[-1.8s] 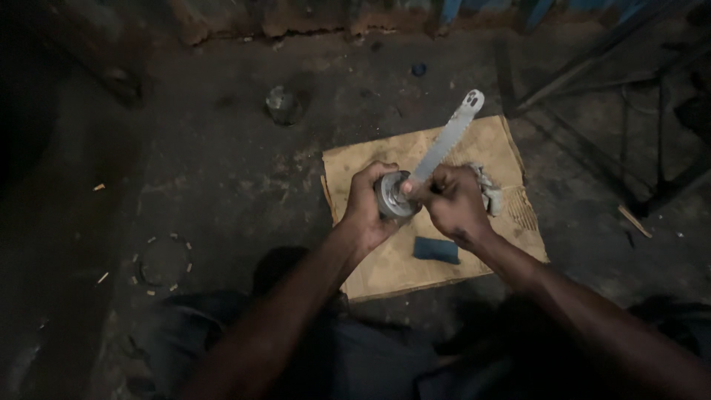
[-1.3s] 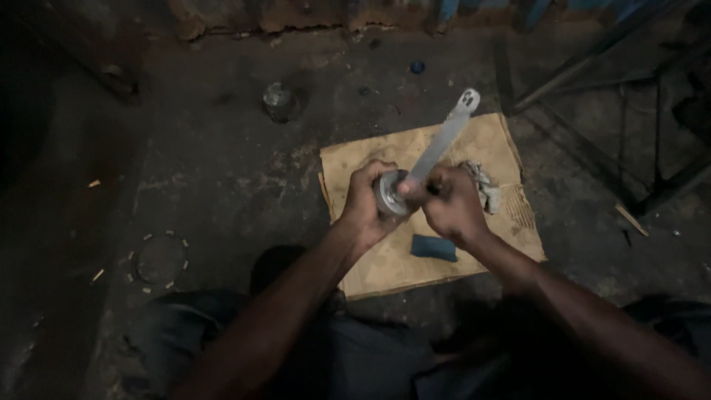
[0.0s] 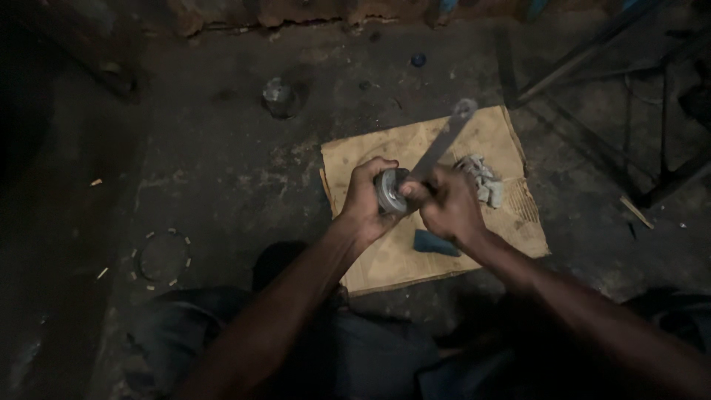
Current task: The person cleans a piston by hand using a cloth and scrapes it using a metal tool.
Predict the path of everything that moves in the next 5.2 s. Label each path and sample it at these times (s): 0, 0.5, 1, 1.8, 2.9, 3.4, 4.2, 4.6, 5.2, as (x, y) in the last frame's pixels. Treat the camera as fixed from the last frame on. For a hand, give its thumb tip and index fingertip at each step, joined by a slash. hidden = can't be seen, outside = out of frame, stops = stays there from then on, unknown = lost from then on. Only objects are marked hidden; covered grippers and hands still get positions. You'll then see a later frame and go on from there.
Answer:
flat metal saw blade: (440, 144) (439, 144) (471, 126) (439, 150) (434, 145) (440, 136) (433, 146) (422, 162) (436, 139)
left hand: (390, 158)/(400, 166) (392, 161)/(409, 169) (385, 151)/(414, 161) (392, 155)/(407, 163) stops
right hand: (402, 186)/(412, 185) (406, 186)/(415, 187) (422, 171)/(416, 166) (414, 193)/(421, 192) (413, 187)/(422, 187) (414, 181)/(426, 182) (410, 189)/(413, 182) (409, 206)/(406, 191) (406, 181)/(413, 176)

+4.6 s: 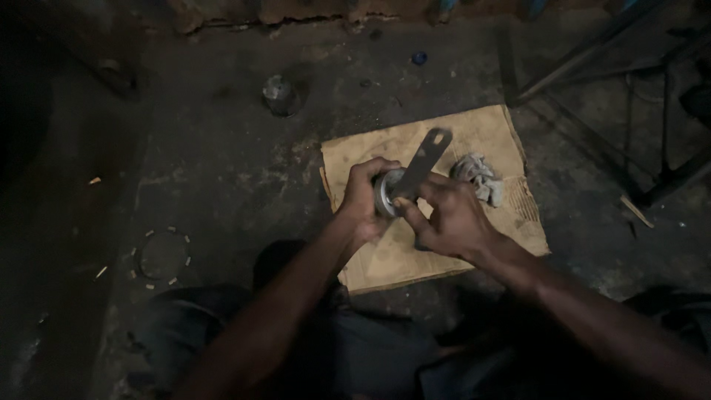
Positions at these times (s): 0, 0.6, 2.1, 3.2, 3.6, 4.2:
flat metal saw blade: (421, 164) (435, 142) (467, 161) (469, 157) (468, 158) (465, 162)
left hand: (390, 160)/(401, 168) (389, 162)/(406, 169) (384, 157)/(411, 164) (390, 161)/(420, 177) (396, 164)/(418, 182) (402, 169)/(419, 186)
right hand: (409, 209)/(405, 193) (405, 184)/(412, 178) (415, 177)/(412, 176) (423, 180)/(428, 169) (422, 184)/(428, 175) (421, 196)/(423, 193)

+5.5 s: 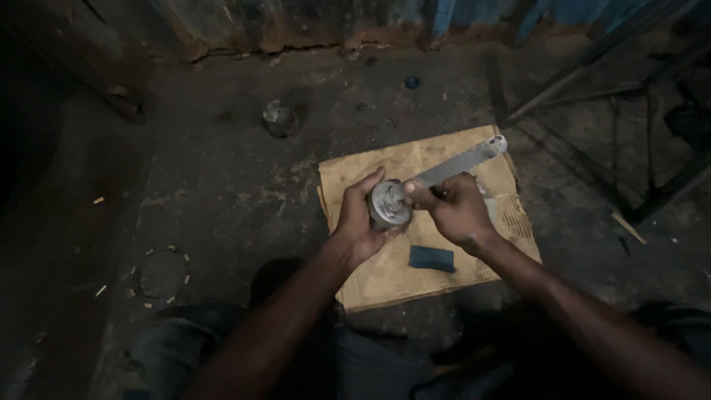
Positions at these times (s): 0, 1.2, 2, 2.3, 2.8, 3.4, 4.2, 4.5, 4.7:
flat metal saw blade: (455, 166) (440, 194) (443, 191) (470, 183) (451, 184) (449, 177) (455, 177) (454, 184) (461, 186)
left hand: (378, 168)/(400, 184) (374, 178)/(394, 184) (378, 179)/(395, 186) (372, 174)/(398, 182) (370, 175)/(400, 186) (371, 180)/(395, 186) (371, 172)/(401, 194) stops
right hand: (409, 185)/(407, 192) (396, 217)/(399, 207) (407, 192)/(407, 192) (418, 196)/(416, 195) (403, 204)/(406, 207) (408, 204)/(415, 210) (404, 190)/(402, 193) (403, 198)/(406, 180) (408, 194)/(413, 174)

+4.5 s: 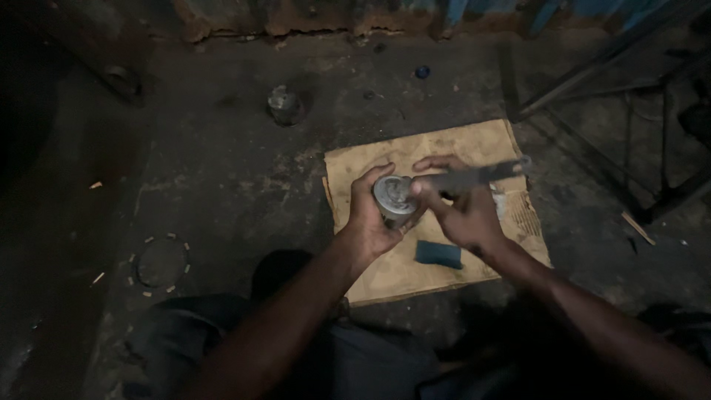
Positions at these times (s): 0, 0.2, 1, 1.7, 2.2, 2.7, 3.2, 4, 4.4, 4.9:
round metal piston: (396, 197) (396, 193) (395, 201) (397, 215) (397, 212) (397, 214) (392, 208) (399, 216) stops
flat metal saw blade: (469, 176) (476, 178) (464, 185) (463, 201) (456, 195) (451, 193) (463, 182) (432, 208) (453, 212) (453, 212)
left hand: (386, 163)/(412, 178) (385, 163)/(408, 176) (394, 164)/(412, 177) (398, 154)/(429, 198) (398, 162)/(430, 194) (403, 163)/(428, 200) (391, 180)/(401, 185) (408, 232)/(412, 196) (407, 239)/(405, 208) (404, 235)/(404, 212)
right hand: (415, 189)/(419, 170) (420, 185)/(426, 165) (409, 216)/(407, 182) (405, 228)/(394, 199) (408, 229)/(403, 189) (407, 235)/(394, 177) (435, 193)/(427, 188) (428, 210)/(422, 190) (425, 215)/(430, 211) (426, 215)/(434, 209)

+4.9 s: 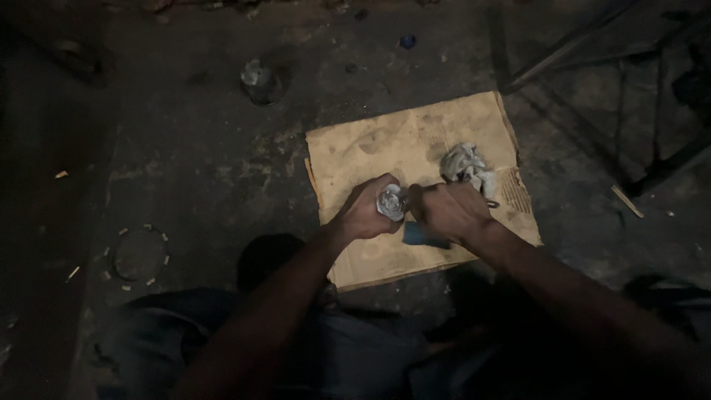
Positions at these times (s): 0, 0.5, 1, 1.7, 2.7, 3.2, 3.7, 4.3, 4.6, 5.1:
flat metal saw blade: (447, 201) (447, 204) (447, 206) (445, 207) (442, 220) (444, 211) (446, 216) stops
blue sandpaper piece: (423, 236) (423, 236) (423, 236) (423, 236) (414, 264) (420, 266) stops
right hand: (419, 205)/(426, 198) (418, 214)/(423, 202) (420, 225)/(422, 213) (417, 231)/(419, 214) (422, 241)/(425, 240) (416, 212)/(423, 204) (412, 218)/(419, 209) (412, 221)/(421, 210) (416, 218)/(423, 208) (409, 220)/(419, 207)

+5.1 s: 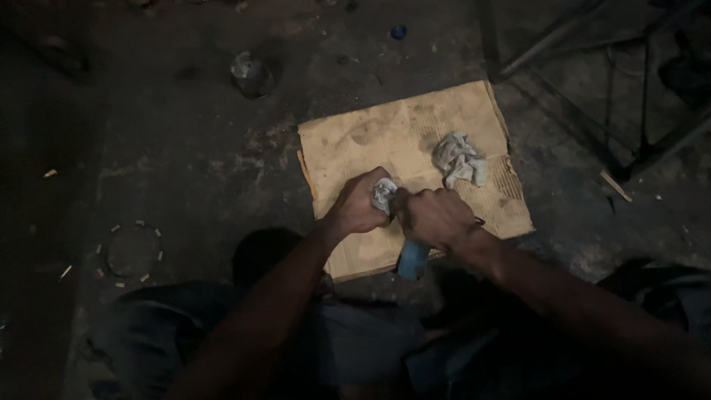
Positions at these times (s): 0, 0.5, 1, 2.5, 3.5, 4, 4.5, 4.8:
left hand: (388, 219)/(386, 193) (390, 219)/(384, 195) (391, 221)/(387, 195) (389, 211)/(387, 186) (401, 211)/(386, 189) (394, 203)/(386, 184) stops

